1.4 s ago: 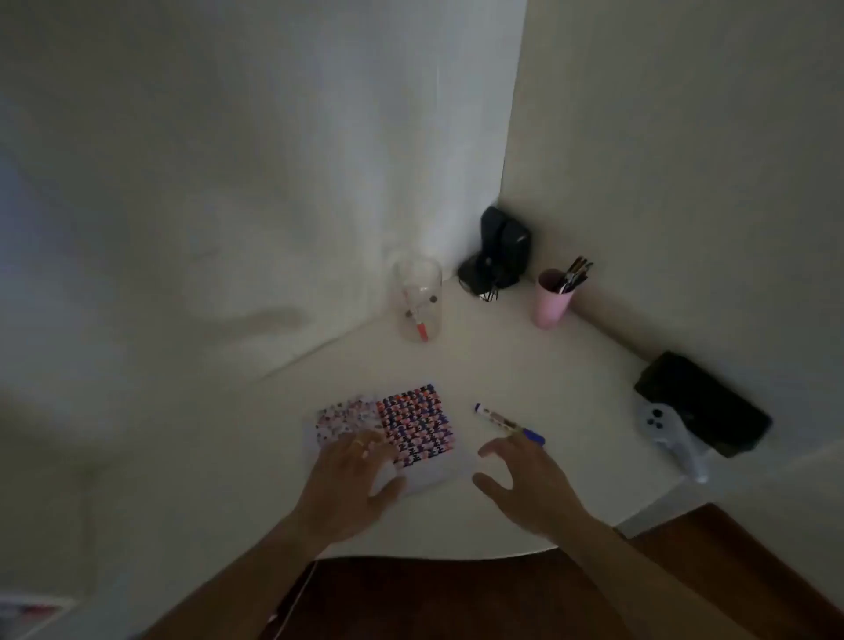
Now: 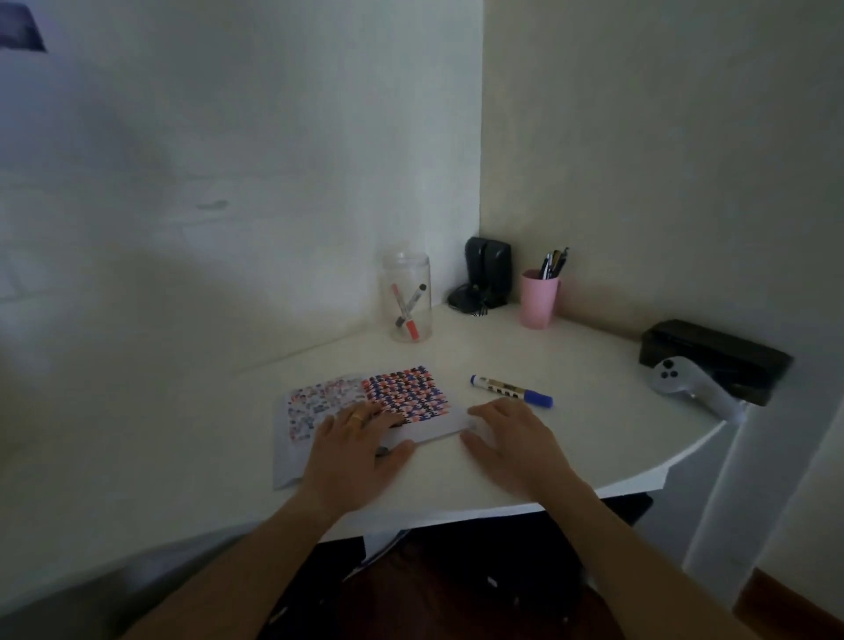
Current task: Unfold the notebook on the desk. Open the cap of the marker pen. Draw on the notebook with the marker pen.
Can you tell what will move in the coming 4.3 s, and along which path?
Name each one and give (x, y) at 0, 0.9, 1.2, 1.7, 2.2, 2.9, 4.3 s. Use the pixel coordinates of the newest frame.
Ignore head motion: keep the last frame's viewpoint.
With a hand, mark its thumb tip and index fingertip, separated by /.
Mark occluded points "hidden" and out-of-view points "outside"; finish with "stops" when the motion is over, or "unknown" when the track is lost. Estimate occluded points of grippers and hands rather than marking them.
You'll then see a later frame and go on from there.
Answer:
white marker pen with blue end: (509, 391) (433, 364) (459, 351) (452, 346) (455, 344) (456, 349) (488, 378)
blue marker cap: (538, 399) hidden hidden (427, 365) (444, 363) (443, 371) (431, 388)
left hand: (409, 442)/(395, 426) (405, 414)/(396, 414) (419, 339)/(416, 344) (435, 361)/(431, 347) (432, 348)/(430, 371) (432, 359)/(426, 366) (428, 388)/(424, 376)
right hand: (467, 431)/(471, 411) (435, 366)/(425, 352) (450, 358)/(452, 349) (446, 350)/(442, 344) (444, 342)/(440, 357) (444, 343)/(439, 356) (458, 389)/(460, 389)

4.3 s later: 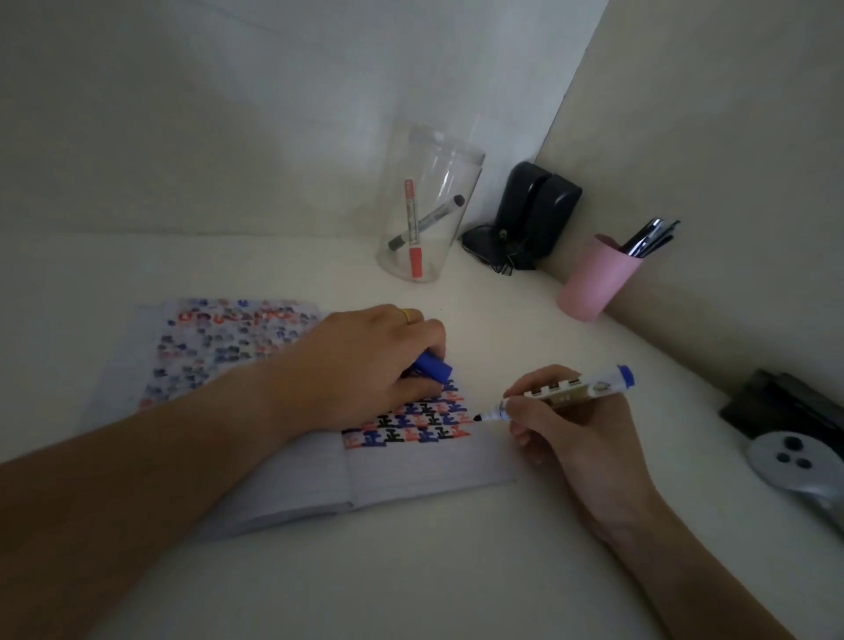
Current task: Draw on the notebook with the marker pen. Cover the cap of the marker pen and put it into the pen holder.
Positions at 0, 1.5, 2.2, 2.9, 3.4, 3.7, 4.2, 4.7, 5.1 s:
white marker pen with blue end: (557, 395) (549, 398) (558, 397) (528, 312) (498, 303) (481, 312) (468, 329) (512, 360) (502, 343)
blue marker cap: (431, 367) (432, 366) (432, 367) (418, 320) (399, 288) (408, 292) (440, 297) (482, 340) (470, 312)
left hand: (449, 382)/(443, 354) (448, 383)/(442, 354) (447, 382)/(441, 354) (422, 319)/(434, 309) (385, 296)/(395, 280) (392, 296)/(408, 282) (420, 294)/(427, 272) (442, 352)/(456, 318) (441, 325)/(445, 310)
right hand: (504, 400)/(509, 403) (498, 410)/(498, 412) (508, 415)/(510, 417) (508, 298)/(502, 292) (501, 305)/(489, 297) (484, 316)/(474, 305) (464, 332)/(458, 314) (456, 320)/(509, 385) (461, 311)/(474, 357)

